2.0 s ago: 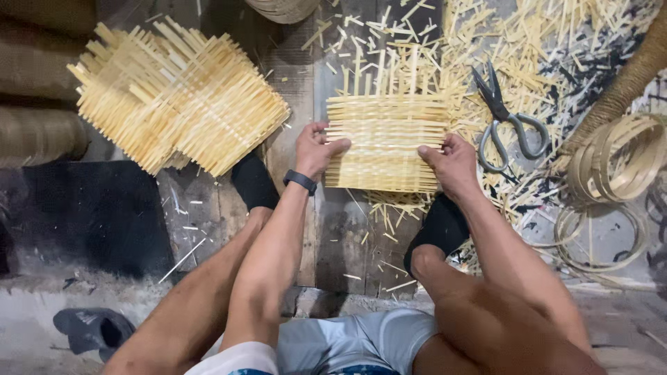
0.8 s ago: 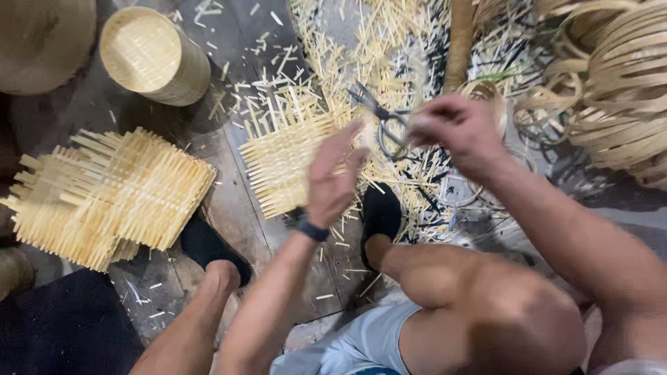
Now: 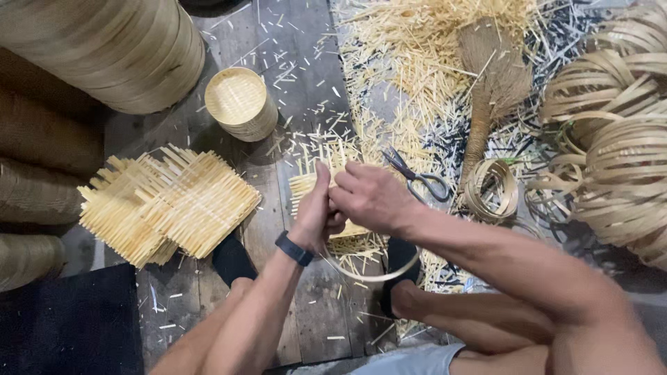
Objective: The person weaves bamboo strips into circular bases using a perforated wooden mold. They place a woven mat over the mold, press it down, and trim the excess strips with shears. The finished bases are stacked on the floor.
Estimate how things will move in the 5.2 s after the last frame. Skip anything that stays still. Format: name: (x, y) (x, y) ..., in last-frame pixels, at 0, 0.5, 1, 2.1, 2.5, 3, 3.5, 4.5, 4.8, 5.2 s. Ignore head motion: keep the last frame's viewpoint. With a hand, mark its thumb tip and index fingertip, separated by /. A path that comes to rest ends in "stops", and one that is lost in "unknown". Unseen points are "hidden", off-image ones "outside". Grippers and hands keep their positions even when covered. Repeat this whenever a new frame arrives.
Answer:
woven bamboo mat: (311, 193) (311, 193) (311, 193) (311, 193) (311, 193) (311, 193) (311, 193) (340, 181) stops
thin bamboo ring: (370, 237) (323, 161) (338, 201) (332, 193) (333, 190) (334, 195) (341, 191) (341, 189) (337, 195) (336, 189)
left hand: (315, 165)/(323, 204) (263, 159)/(280, 161) (315, 164)/(311, 178) (303, 199)/(299, 196) (303, 197)/(298, 194) (303, 199)/(297, 195) (329, 161)/(331, 158) (331, 163)/(332, 163) (331, 166)/(327, 162) (308, 178)/(305, 179)
right hand: (336, 202)/(343, 196) (378, 135)/(360, 151) (352, 158)/(366, 177) (358, 183)/(361, 178) (359, 180)/(361, 177) (360, 184)/(364, 180) (336, 218)/(338, 231) (337, 154)/(340, 156) (338, 154)/(340, 160) (309, 164)/(326, 162)

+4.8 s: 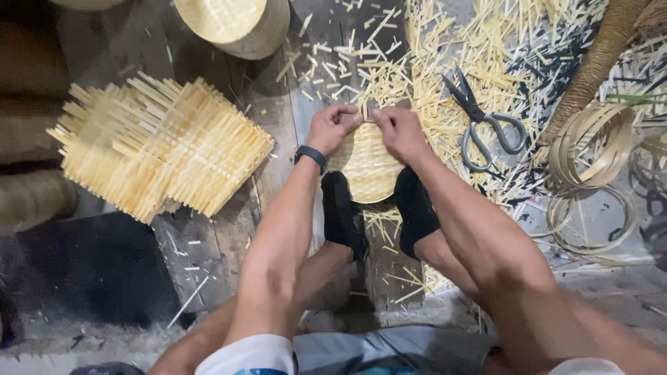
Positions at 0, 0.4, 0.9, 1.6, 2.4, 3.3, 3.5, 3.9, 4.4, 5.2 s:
woven bamboo mat: (366, 158) (365, 161) (369, 155) (370, 177) (388, 160) (389, 154) (391, 155) (386, 151) stops
round perforated wooden mold: hidden hidden hidden (370, 170) (389, 159) (386, 154) (389, 155) (383, 151) stops
large metal shears: (480, 118) (480, 118) (480, 118) (480, 118) (479, 117) (444, 143) (442, 139) (449, 135) (432, 136) (440, 134)
left hand: (361, 116)/(355, 109) (328, 139)/(324, 138) (337, 144)/(335, 141) (327, 194)/(330, 184) (403, 182)/(380, 139) (394, 180)/(385, 133) (389, 182)/(389, 133) (394, 175)/(377, 134) (386, 174)/(382, 131) (388, 174)/(368, 129)
right hand: (370, 108)/(373, 113) (328, 129)/(352, 123) (379, 92)/(393, 88) (371, 193)/(378, 137) (467, 141)/(484, 124) (453, 156)/(469, 149) (447, 153)/(475, 142) (449, 148)/(478, 139) (446, 151)/(468, 136) (443, 149)/(472, 134)

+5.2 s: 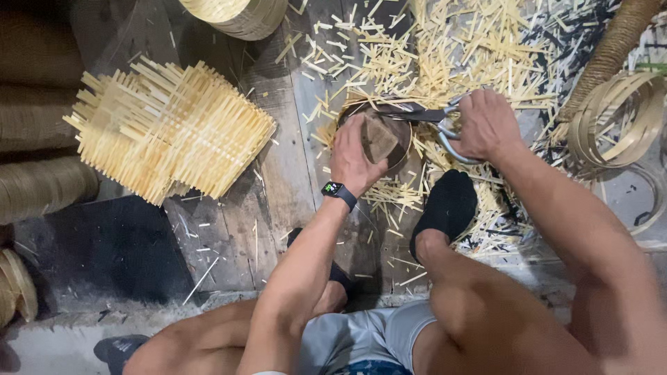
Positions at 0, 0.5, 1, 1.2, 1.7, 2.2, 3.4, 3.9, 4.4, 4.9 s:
woven bamboo mat: (375, 138) (375, 130) (373, 128) (376, 130) (379, 133) hidden hidden hidden (382, 120) (353, 137)
thin bamboo ring: hidden hidden hidden hidden hidden (377, 139) (389, 146) (383, 137) (390, 137) (353, 138)
round perforated wooden mold: (377, 139) (377, 132) (374, 130) (376, 134) (379, 134) (375, 141) (389, 145) (383, 135) (401, 140) (481, 117)
large metal shears: (440, 116) (434, 112) (431, 108) (439, 113) (431, 108) (499, 90) (477, 78) stops
left hand: (383, 159)/(361, 114) (392, 155)/(370, 111) (378, 157)/(365, 102) (376, 158)/(371, 111) (396, 159)/(391, 115) (354, 113)/(347, 108) (354, 144)/(349, 142) (366, 162)/(369, 165) (373, 132)/(373, 121) (316, 113)/(314, 118)
right hand: (444, 132)/(476, 115) (453, 132)/(472, 111) (460, 121)/(474, 118) (446, 125)/(471, 116) (450, 126)/(472, 113) (483, 130)/(523, 104) (425, 146)/(428, 151) (405, 158)/(408, 167) (390, 157)/(421, 140) (470, 133)/(511, 106)

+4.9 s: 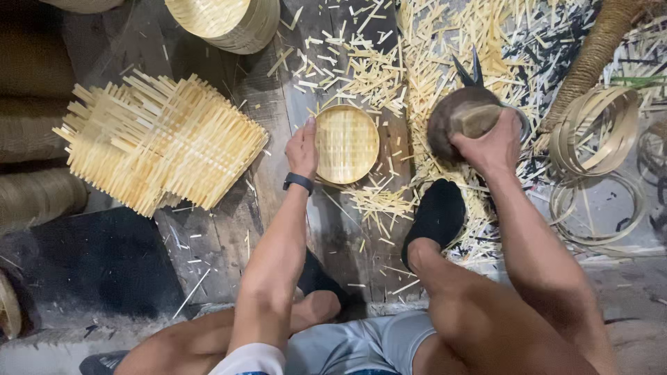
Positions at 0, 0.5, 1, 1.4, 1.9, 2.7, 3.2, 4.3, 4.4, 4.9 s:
woven bamboo mat: (345, 144) (344, 106) (342, 96) outside outside outside stops
thin bamboo ring: (345, 145) (344, 107) (342, 97) outside outside outside stops
round perforated wooden mold: (467, 125) (468, 129) (469, 129) (471, 127) (472, 126) (367, 145) (366, 144) hidden hidden hidden
woven bamboo mat: (200, 143) (200, 143) (200, 143) (200, 143) (200, 143) (200, 143) (174, 133) (359, 135) (360, 137) (355, 144)
left hand: (310, 121)/(308, 127) (350, 151)/(352, 134) (332, 135)/(345, 123) (224, 37)/(229, 26) (225, 35)/(231, 24) (264, 147)/(250, 128) (186, 147)/(182, 129) (325, 152)/(319, 148) (326, 152)/(321, 146) (309, 149)/(289, 139)
right hand: (456, 140)/(494, 115) (459, 138)/(495, 115) (462, 136)/(498, 113) (461, 135)/(498, 110) (461, 134)/(495, 112) (393, 141)/(396, 142) (423, 138)/(418, 141) (395, 139)/(409, 140) (396, 140)/(417, 143) (575, 139)/(598, 139)

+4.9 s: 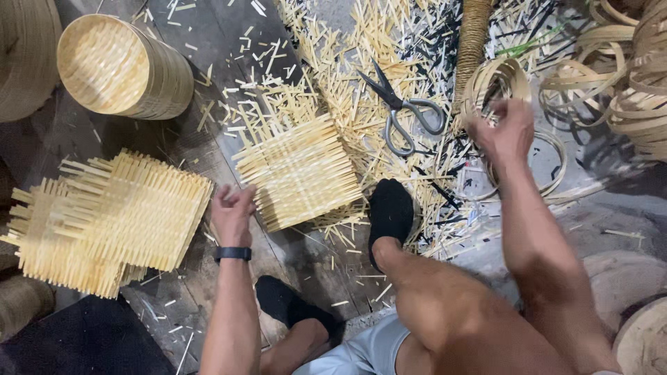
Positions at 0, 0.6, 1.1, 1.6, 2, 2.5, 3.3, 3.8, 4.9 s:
thin bamboo ring: (495, 99) (429, 142) (344, 247) (334, 232) (295, 188) (299, 188) (299, 168) (298, 165) (304, 169)
left hand: (253, 190)/(232, 187) (346, 156)/(349, 140) (289, 188)/(325, 179) (263, 170)/(305, 198) (228, 156)/(242, 175) (228, 154)/(231, 179) (268, 182)/(261, 176) (268, 177)/(261, 174) (275, 145)/(269, 137)
right hand: (477, 118)/(495, 114) (426, 139)/(429, 136) (319, 219)/(319, 207) (289, 203)/(291, 181) (322, 126)/(326, 157) (319, 118)/(339, 135) (328, 154)/(332, 147) (325, 151)/(329, 145) (320, 186)/(330, 201)

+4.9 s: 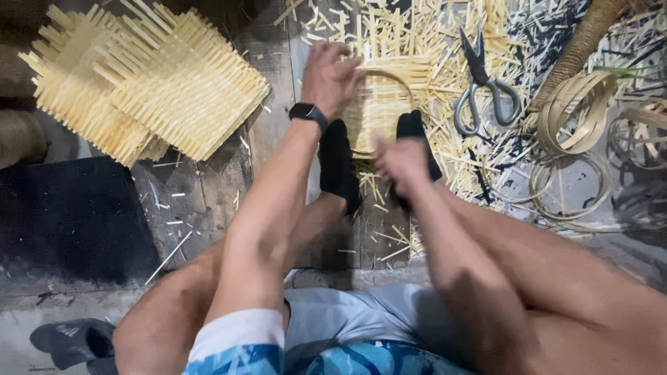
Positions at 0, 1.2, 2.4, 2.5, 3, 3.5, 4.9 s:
round perforated wooden mold: hidden hidden hidden hidden (362, 123) (357, 123) (387, 120)
large metal shears: (480, 81) (480, 81) (480, 81) (480, 81) (480, 81) (480, 81) (441, 118)
woven bamboo mat: (377, 102) (382, 113) (377, 115) (384, 119) (375, 143) (363, 127) (401, 106)
left hand: (357, 76)/(354, 66) (367, 73)/(366, 71) (343, 96)/(331, 89) (356, 94)/(342, 68) (349, 156)/(358, 148) (291, 134)/(286, 127) (394, 142)/(377, 99)
right hand: (380, 136)/(383, 155) (385, 101)/(391, 89) (387, 44)/(396, 37) (425, 55)/(431, 48) (445, 146)/(449, 131) (349, 156)/(329, 103) (435, 137)/(463, 118)

